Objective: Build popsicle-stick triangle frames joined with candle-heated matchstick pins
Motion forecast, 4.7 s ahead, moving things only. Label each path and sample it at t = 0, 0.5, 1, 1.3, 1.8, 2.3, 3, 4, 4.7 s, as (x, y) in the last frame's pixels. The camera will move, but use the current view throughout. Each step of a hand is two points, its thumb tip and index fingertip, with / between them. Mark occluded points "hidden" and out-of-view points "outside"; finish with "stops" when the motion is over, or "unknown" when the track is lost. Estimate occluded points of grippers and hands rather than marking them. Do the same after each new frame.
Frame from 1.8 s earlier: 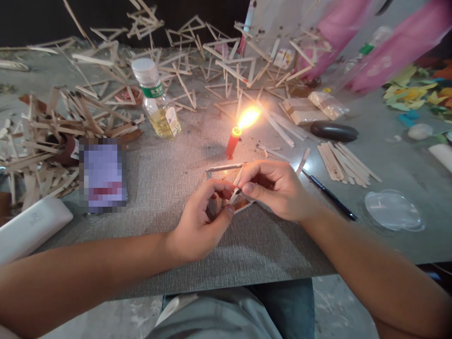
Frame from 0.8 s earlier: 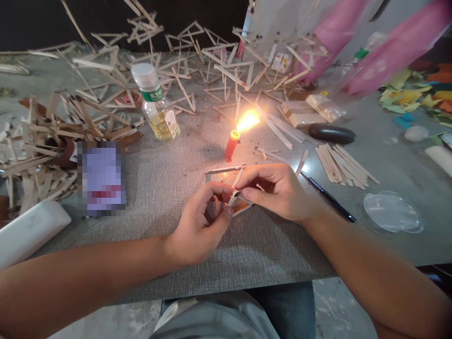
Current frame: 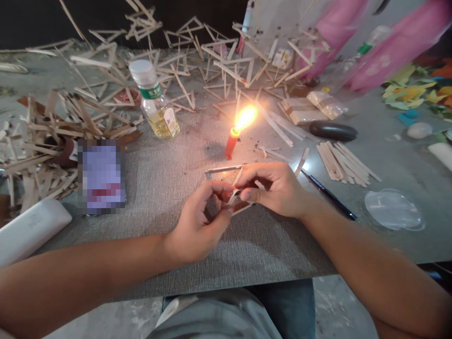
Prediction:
right hand: (238, 197)/(236, 191) (235, 201)/(234, 192) (237, 204)/(249, 199) (238, 200)/(255, 200) (265, 202)/(261, 200) (272, 196)/(270, 210) unknown

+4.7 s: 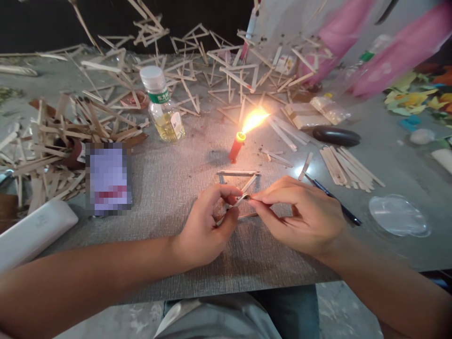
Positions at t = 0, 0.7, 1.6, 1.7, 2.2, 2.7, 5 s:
right hand: (255, 200)/(259, 203) (254, 209)/(249, 208) (253, 212)/(245, 207) (253, 215)/(245, 206) (253, 222)/(245, 206) (254, 220)/(247, 207) unknown

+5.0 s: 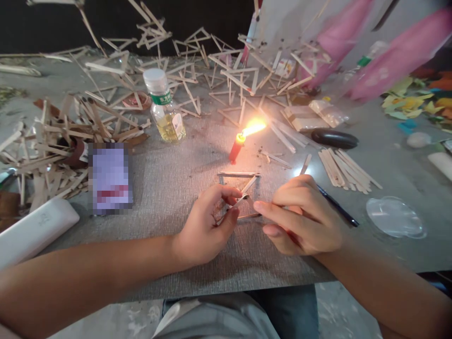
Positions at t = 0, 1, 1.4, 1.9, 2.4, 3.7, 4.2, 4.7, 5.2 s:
left hand: (236, 209)/(240, 200) (236, 211)/(240, 198) (196, 182)/(201, 172) (124, 167)/(104, 157) (125, 171)/(108, 161) (232, 192)/(237, 178) (244, 206)/(253, 198) (243, 206)/(254, 201) (224, 187)/(225, 202)

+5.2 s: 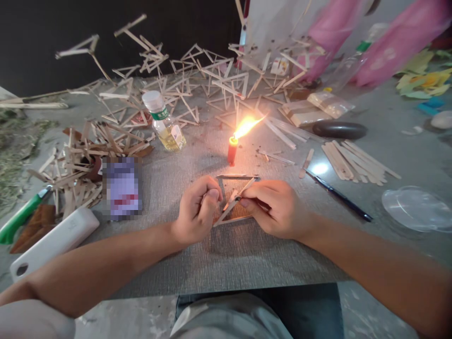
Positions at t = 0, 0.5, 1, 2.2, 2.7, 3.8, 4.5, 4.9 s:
left hand: (216, 189)/(220, 203) (234, 202)/(235, 200) (240, 209)/(232, 210) (240, 204)/(235, 204) (235, 207)/(235, 203) (234, 207)/(230, 209) (236, 208)/(233, 204) (233, 205)/(234, 206)

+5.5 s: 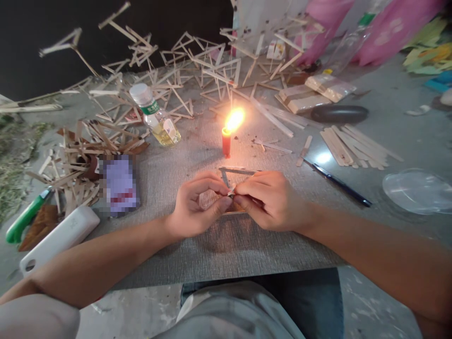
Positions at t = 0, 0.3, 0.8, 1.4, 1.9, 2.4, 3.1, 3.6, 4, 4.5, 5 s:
left hand: (230, 199)/(231, 199) (231, 202)/(234, 197) (214, 188)/(218, 197) (232, 198)/(225, 202) (238, 197)/(222, 200) (238, 202)/(228, 193) (234, 204)/(233, 199) (235, 199)/(233, 200) (237, 204)/(236, 207) (233, 195)/(232, 197) (229, 192)/(230, 194)
right hand: (237, 198)/(239, 204) (237, 198)/(240, 203) (238, 196)/(241, 202) (238, 196)/(241, 202) (239, 196)/(240, 201) (239, 196)/(242, 203) (239, 197)/(243, 204) (236, 197)/(241, 201) (237, 202)/(244, 208) (234, 196)/(239, 199) (236, 191)/(235, 195)

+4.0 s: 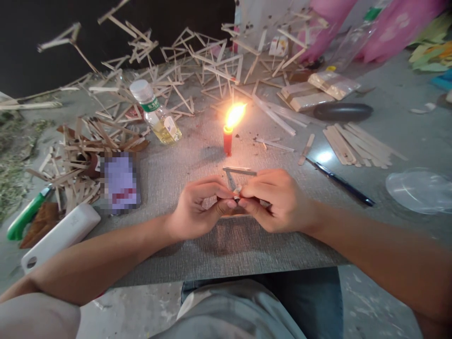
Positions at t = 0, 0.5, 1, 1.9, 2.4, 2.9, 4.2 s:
left hand: (239, 203)/(237, 206) (234, 194)/(234, 196) (231, 191)/(232, 192) (233, 195)/(234, 197) (231, 192)/(233, 192) (233, 202)/(238, 199) (237, 212)/(239, 213)
right hand: (238, 200)/(245, 206) (236, 194)/(241, 198) (238, 189)/(237, 194) (237, 194)/(242, 200) (236, 192)/(239, 196) (237, 198)/(240, 204) (240, 208)/(247, 220)

